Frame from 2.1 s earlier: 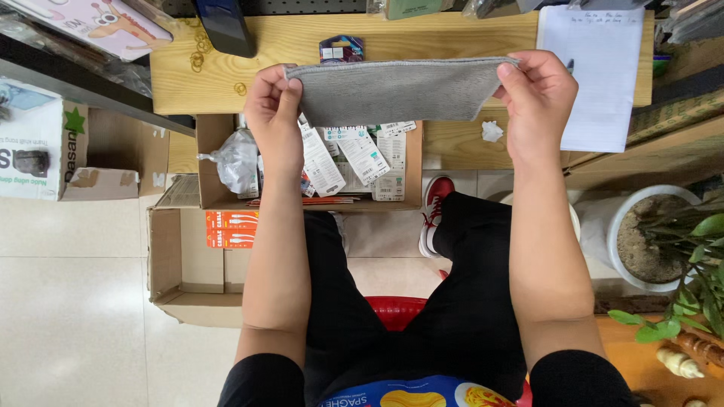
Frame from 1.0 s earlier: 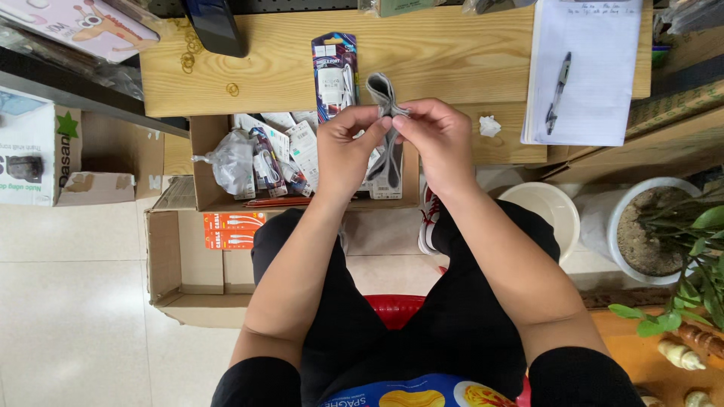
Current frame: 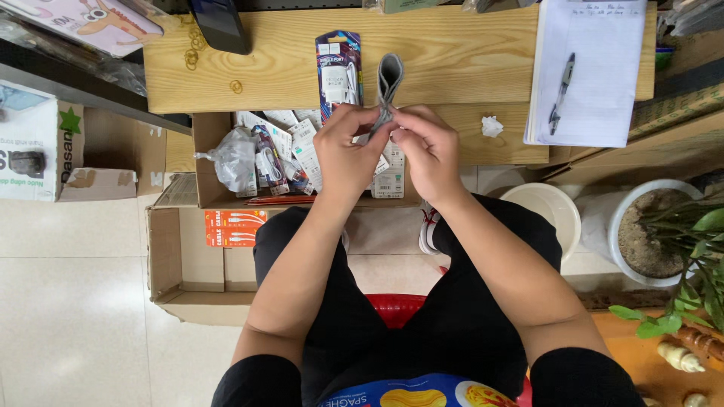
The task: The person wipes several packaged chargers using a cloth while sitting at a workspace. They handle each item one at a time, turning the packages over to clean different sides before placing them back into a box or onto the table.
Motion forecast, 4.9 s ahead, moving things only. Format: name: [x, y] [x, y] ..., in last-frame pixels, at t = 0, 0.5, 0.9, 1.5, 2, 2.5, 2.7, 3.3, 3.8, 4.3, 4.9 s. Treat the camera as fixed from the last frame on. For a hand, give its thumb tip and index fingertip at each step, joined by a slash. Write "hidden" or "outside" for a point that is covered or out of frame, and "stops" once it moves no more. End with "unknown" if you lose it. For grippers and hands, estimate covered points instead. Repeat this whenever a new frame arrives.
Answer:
grey cloth: [386, 104] [387, 137] [391, 127] [401, 144] [403, 161] [372, 125] [378, 98] [399, 117] [395, 136] [366, 117] [445, 87]
left hand: [391, 126]/[381, 116] [382, 140]/[376, 132] [353, 127]/[348, 122] [385, 166]/[389, 131] [390, 148]/[389, 160] [324, 110]/[334, 124] [374, 123]/[379, 125] [356, 107]/[359, 124] [356, 103]/[367, 112] [317, 90]/[329, 100] [320, 98]/[296, 93]
right hand: [399, 134]/[389, 119] [402, 146]/[411, 128] [428, 123]/[430, 124] [420, 127]/[422, 106] [403, 142]/[407, 108] [424, 133]/[426, 124] [406, 111]/[391, 94] [446, 82]/[407, 74] [440, 91]/[408, 94] [405, 135]/[402, 123] [480, 83]/[456, 65]

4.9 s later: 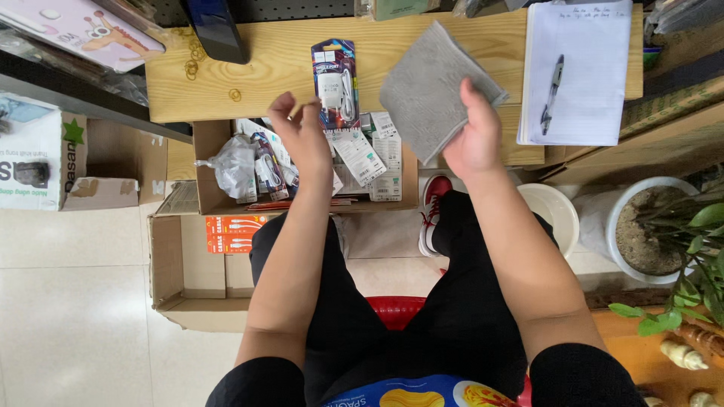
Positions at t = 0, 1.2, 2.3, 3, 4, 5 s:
grey cloth: [436, 90] [391, 123] [420, 148] [410, 196] [402, 178] [408, 129]
white charger in purple blister pack: [335, 85] [358, 104] [399, 105] [380, 134] [369, 101] [400, 136]
left hand: [316, 104]/[292, 100] [355, 150]/[383, 127] [394, 184]/[397, 109] [381, 217]/[372, 125] [360, 176]/[366, 94] [370, 148]/[402, 119]
right hand: [469, 87]/[446, 70] [388, 190]/[389, 121] [428, 182]/[401, 122] [421, 218]/[384, 181] [428, 179]/[384, 165] [413, 142]/[406, 126]

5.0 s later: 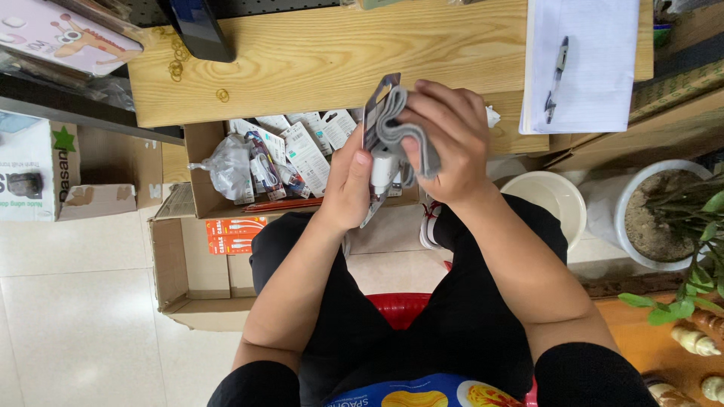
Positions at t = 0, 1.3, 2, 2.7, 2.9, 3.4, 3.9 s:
grey cloth: [399, 130] [386, 129] [451, 116] [393, 128] [389, 131] [404, 122] [406, 133]
white charger in purple blister pack: [379, 156] [370, 199] [380, 174] [366, 195] [369, 200] [358, 177] [361, 164]
left hand: [359, 152]/[394, 118] [348, 154]/[415, 177] [358, 145]/[387, 98] [352, 144]/[405, 149] [366, 145]/[410, 180] [329, 148]/[366, 97] [329, 139]/[364, 119]
right hand: [405, 144]/[398, 126] [420, 183]/[378, 156] [490, 145]/[437, 81] [435, 181]/[381, 145] [420, 196]/[369, 157] [441, 193]/[394, 135] [431, 186]/[396, 122]

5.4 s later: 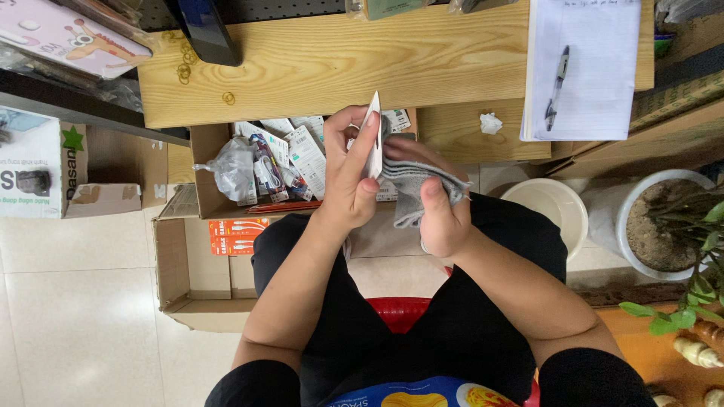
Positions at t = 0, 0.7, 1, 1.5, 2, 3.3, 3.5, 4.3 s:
grey cloth: [412, 181] [427, 155] [434, 147] [481, 105] [377, 155] [349, 153] [337, 167] [377, 174]
white charger in purple blister pack: [373, 138] [383, 121] [387, 122] [411, 152] [357, 136] [327, 112] [304, 129] [287, 98]
left hand: [371, 195]/[377, 117] [408, 164]/[394, 102] [411, 159]/[387, 99] [395, 176]/[410, 114] [338, 173]/[359, 116] [301, 131]/[334, 105] [258, 120]/[293, 93] [260, 114]/[269, 74]
right hand: [432, 184]/[391, 151] [459, 156]/[432, 119] [467, 138]/[431, 106] [542, 112]/[501, 77] [383, 200]/[362, 163] [338, 219]/[329, 182] [327, 239]/[315, 199] [417, 153]/[405, 153]

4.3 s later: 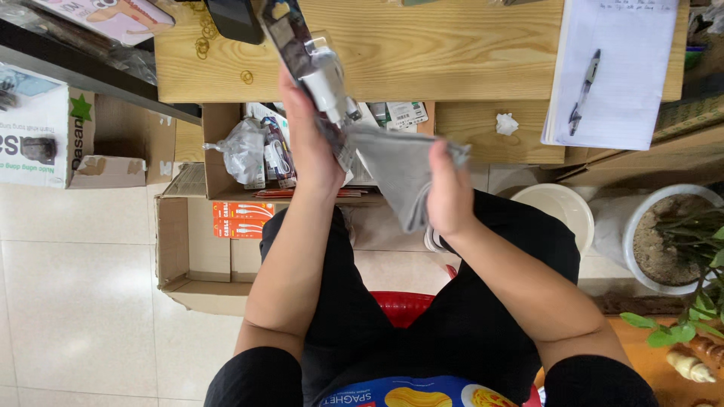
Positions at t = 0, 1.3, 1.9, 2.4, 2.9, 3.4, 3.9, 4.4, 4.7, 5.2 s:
grey cloth: [398, 167] [363, 180] [363, 179] [405, 168] [396, 178] [371, 169] [369, 168] [371, 160] [453, 117] [392, 148]
white charger in purple blister pack: [317, 81] [328, 91] [315, 101] [307, 100] [355, 104] [325, 104] [303, 105] [309, 94] [349, 100] [346, 103]
left hand: [290, 97]/[299, 55] [288, 105]/[344, 82] [274, 114]/[337, 76] [266, 110]/[319, 69] [334, 139]/[324, 79] [272, 125]/[322, 88] [284, 104]/[315, 84] [276, 110]/[325, 78] [324, 104]/[371, 119] [341, 124]/[371, 109]
right hand: [443, 149]/[428, 148] [361, 236]/[342, 184] [361, 230]/[340, 189] [433, 151]/[435, 185] [427, 189]/[380, 163] [369, 202]/[352, 176] [348, 230]/[343, 180] [371, 190]/[363, 158] [482, 109]/[479, 90] [391, 189]/[386, 140]

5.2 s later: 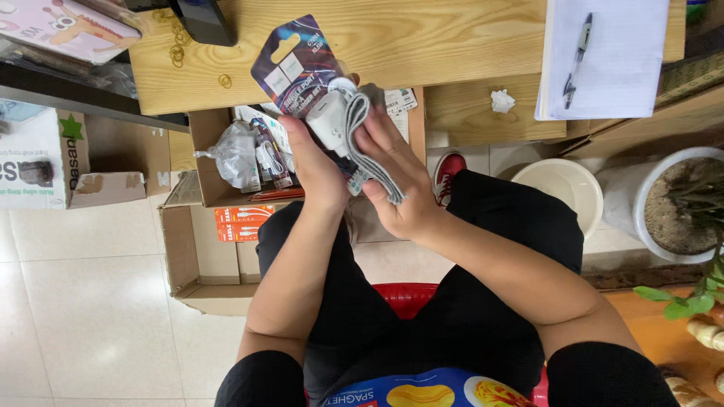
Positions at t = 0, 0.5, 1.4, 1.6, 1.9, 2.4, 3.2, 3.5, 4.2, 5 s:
grey cloth: [364, 145] [363, 145] [402, 141] [399, 151] [401, 157] [435, 106] [404, 129] [341, 178] [348, 181] [375, 123]
white charger in purple blister pack: [317, 102] [312, 101] [327, 110] [316, 111] [292, 96] [366, 125] [280, 98] [280, 94] [306, 100] [357, 86]
left hand: [311, 125]/[346, 104] [271, 112]/[340, 81] [293, 109]/[328, 110] [268, 103]/[312, 85] [243, 108]/[296, 54] [327, 131]/[369, 109] [226, 114]/[288, 63] [235, 116]/[291, 67] [262, 110]/[318, 67] [352, 123]/[368, 80]
right hand: [367, 188]/[357, 137] [367, 199]/[350, 153] [417, 123]/[391, 128] [411, 135]/[383, 136] [426, 128]/[427, 158] [477, 110]/[423, 84] [407, 158]/[392, 115] [334, 228]/[329, 183] [337, 242]/[321, 199] [382, 177]/[367, 116]

